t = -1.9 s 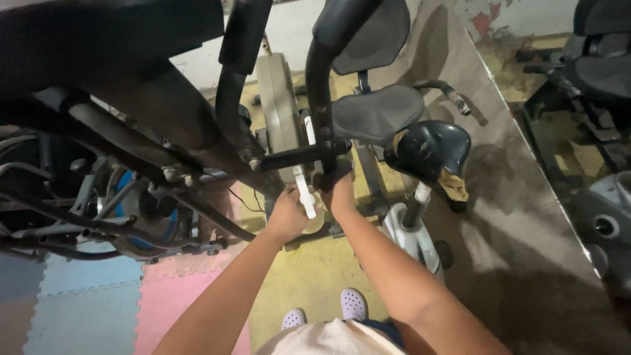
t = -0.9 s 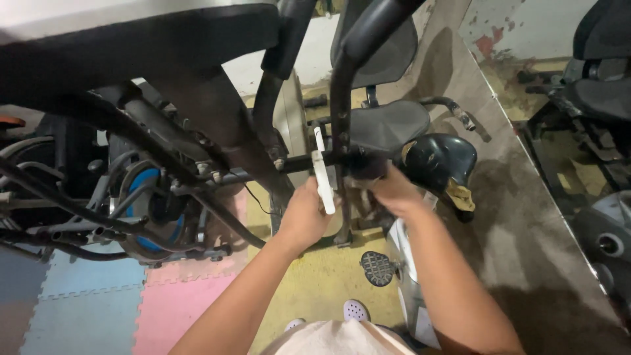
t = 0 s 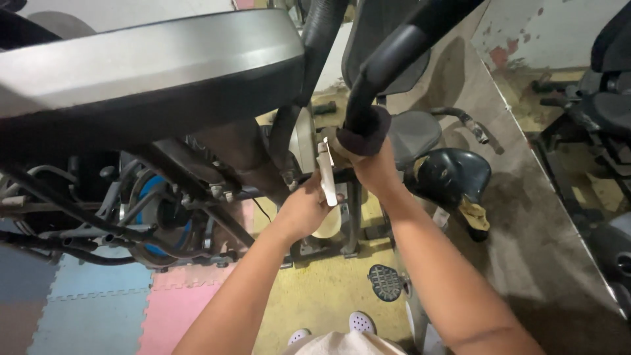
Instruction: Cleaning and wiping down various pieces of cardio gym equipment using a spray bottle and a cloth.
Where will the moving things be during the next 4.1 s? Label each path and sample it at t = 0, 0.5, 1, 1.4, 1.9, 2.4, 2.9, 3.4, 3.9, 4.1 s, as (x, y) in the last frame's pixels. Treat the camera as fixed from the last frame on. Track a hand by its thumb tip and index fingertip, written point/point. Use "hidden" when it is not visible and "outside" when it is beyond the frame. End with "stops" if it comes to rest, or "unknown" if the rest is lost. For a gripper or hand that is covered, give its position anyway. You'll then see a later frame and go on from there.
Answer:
dark purple and beige cloth: (363, 135) (369, 119) (368, 113) (363, 160) (375, 117) (372, 139) (382, 151) (364, 158) (367, 154) (370, 158)
right hand: (339, 140)/(352, 121) (345, 111)/(356, 100) (343, 126)/(362, 108) (335, 157)/(346, 146) (347, 127)/(356, 124) (362, 136)/(372, 142) (374, 142)/(363, 141) (354, 160)/(349, 158) (343, 172)/(354, 157) (335, 158)/(362, 147)

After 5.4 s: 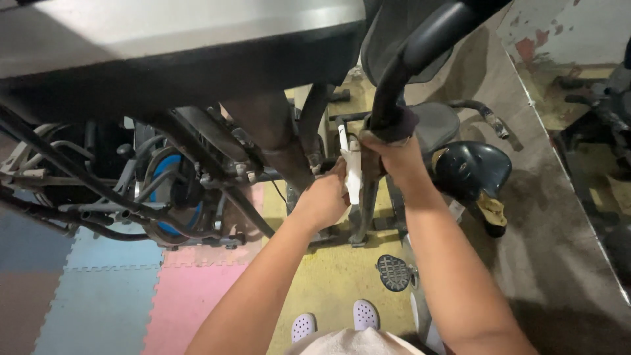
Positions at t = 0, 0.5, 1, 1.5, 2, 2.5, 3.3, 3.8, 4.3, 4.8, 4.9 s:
spray bottle with white trigger: (352, 181) (352, 182) (340, 194) (307, 215) (301, 211) (300, 206) (294, 207) (292, 212) (294, 211) (290, 212) (287, 210)
dark purple and beige cloth: (388, 128) (390, 149) (410, 168) (342, 101) (334, 109) (331, 76) (329, 87) (336, 140) (346, 113) (344, 153) (353, 135)
left hand: (347, 197)/(344, 162) (348, 199)/(345, 164) (345, 218)/(339, 188) (319, 231)/(310, 218) (316, 227)/(305, 216) (314, 222)/(302, 211) (313, 222)/(301, 209) (308, 224)/(296, 211) (313, 224)/(298, 211) (301, 225)/(296, 209) (301, 225)/(296, 210)
right hand: (359, 141)/(374, 135) (350, 161)/(357, 154) (376, 183)/(367, 168) (336, 86)/(330, 76) (342, 86)/(328, 78) (311, 63)/(310, 46) (320, 74)/(316, 72) (296, 148)/(305, 119) (305, 131)/(314, 133) (317, 95)/(307, 124) (324, 95)/(318, 135)

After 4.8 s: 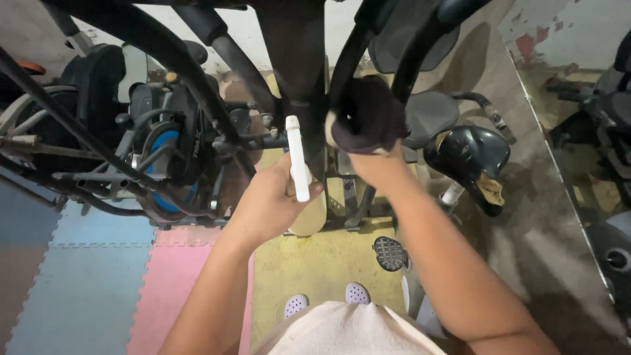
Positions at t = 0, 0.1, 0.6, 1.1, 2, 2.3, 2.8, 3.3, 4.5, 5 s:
spray bottle with white trigger: (302, 177) (299, 175) (310, 176) (311, 163) (299, 159) (293, 160) (292, 163) (286, 167) (258, 175) (239, 178)
dark purple and beige cloth: (365, 116) (376, 98) (369, 72) (366, 39) (352, 52) (352, 62) (344, 52) (349, 79) (253, 70) (253, 119)
left hand: (313, 191)/(307, 175) (313, 191)/(307, 177) (330, 191)/(315, 180) (328, 177)/(315, 163) (316, 172)/(304, 161) (308, 173)/(298, 154) (307, 176)/(296, 164) (306, 176)/(294, 166) (272, 180)/(267, 166) (262, 185)/(254, 174)
right hand: (344, 55)/(330, 86) (351, 55)/(342, 96) (354, 47)/(342, 66) (342, 22)/(341, 7) (343, 29)/(336, 20) (362, 47)/(354, 35) (327, 25)/(322, 24) (308, 45)/(322, 45) (243, 70)/(251, 31) (286, 117)/(258, 71)

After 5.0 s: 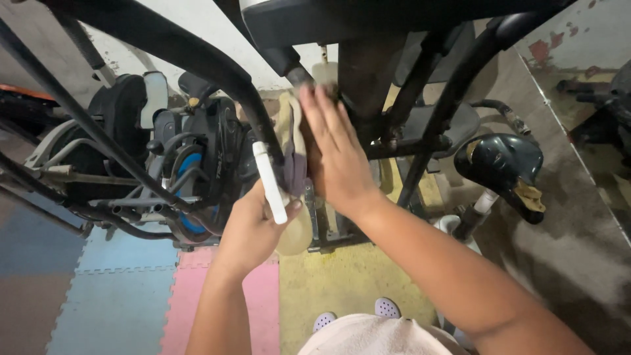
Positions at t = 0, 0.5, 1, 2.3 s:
spray bottle with white trigger: (279, 200) (313, 198) (351, 192) (353, 181)
dark purple and beige cloth: (293, 143) (398, 163) (408, 168) (421, 165)
left hand: (303, 207)/(291, 196) (331, 213)/(327, 198) (360, 231)/(363, 177) (369, 180)/(362, 161)
right hand: (323, 139)/(299, 98) (380, 192)/(384, 166) (389, 203)/(395, 176) (395, 197)/(399, 173)

